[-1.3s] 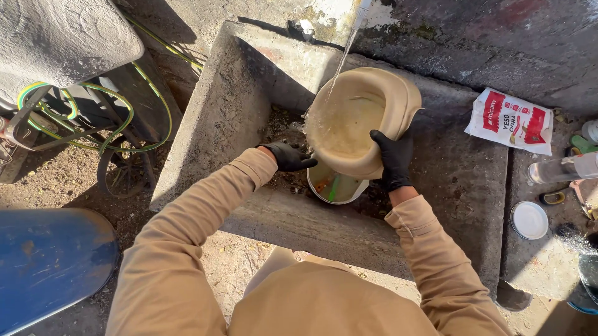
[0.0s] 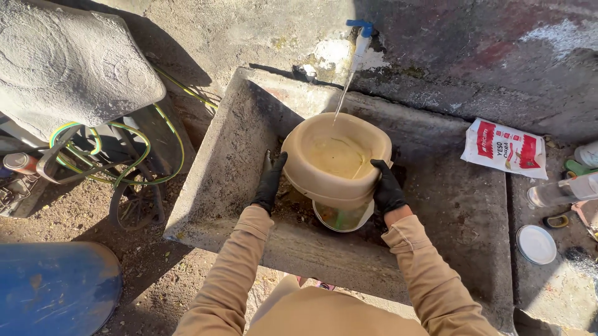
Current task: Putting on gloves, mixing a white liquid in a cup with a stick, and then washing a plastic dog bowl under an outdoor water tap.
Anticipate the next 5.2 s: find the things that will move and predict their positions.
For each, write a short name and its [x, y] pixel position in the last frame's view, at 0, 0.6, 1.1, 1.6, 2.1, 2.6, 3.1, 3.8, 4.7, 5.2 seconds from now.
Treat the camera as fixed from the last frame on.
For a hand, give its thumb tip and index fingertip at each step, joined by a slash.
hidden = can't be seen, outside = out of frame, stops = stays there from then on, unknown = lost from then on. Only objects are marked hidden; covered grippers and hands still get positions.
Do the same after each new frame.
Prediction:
beige plastic dog bowl: [336, 159] [340, 151] [339, 153] [339, 153] [338, 152] [337, 154] [338, 152] [337, 153] [333, 149] [329, 148]
left hand: [285, 154]/[270, 149] [273, 147]/[280, 145] [292, 143]/[282, 139] [278, 139]/[273, 133] [271, 146]/[280, 141] [280, 151]/[280, 143] [280, 131]/[274, 121] [351, 21]/[359, 15] [368, 24]/[349, 35] [366, 21]/[354, 27]
right hand: [374, 161]/[371, 156] [381, 158]/[377, 153] [380, 159]/[374, 154] [383, 159]/[378, 153] [379, 159]/[375, 153] [379, 160]/[376, 153] [380, 158]/[378, 150] [377, 158]/[374, 154] [370, 154]/[366, 149] [364, 153]/[361, 148]

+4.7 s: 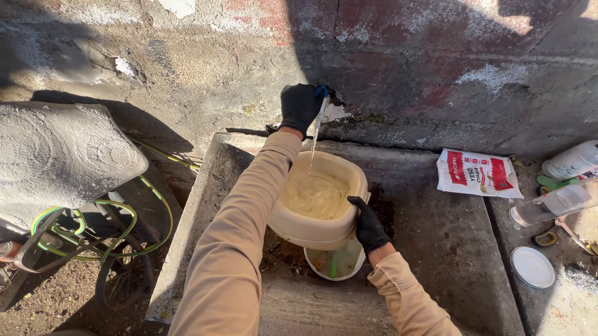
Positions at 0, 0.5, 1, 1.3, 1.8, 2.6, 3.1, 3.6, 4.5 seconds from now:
left hand: [326, 88]/[312, 98] [325, 85]/[316, 91] [316, 104]/[307, 103] [285, 114]/[288, 113] [280, 134]/[268, 135] [270, 142]/[259, 129] [258, 145]/[261, 123] [276, 142]/[263, 153] [323, 95]/[313, 79]

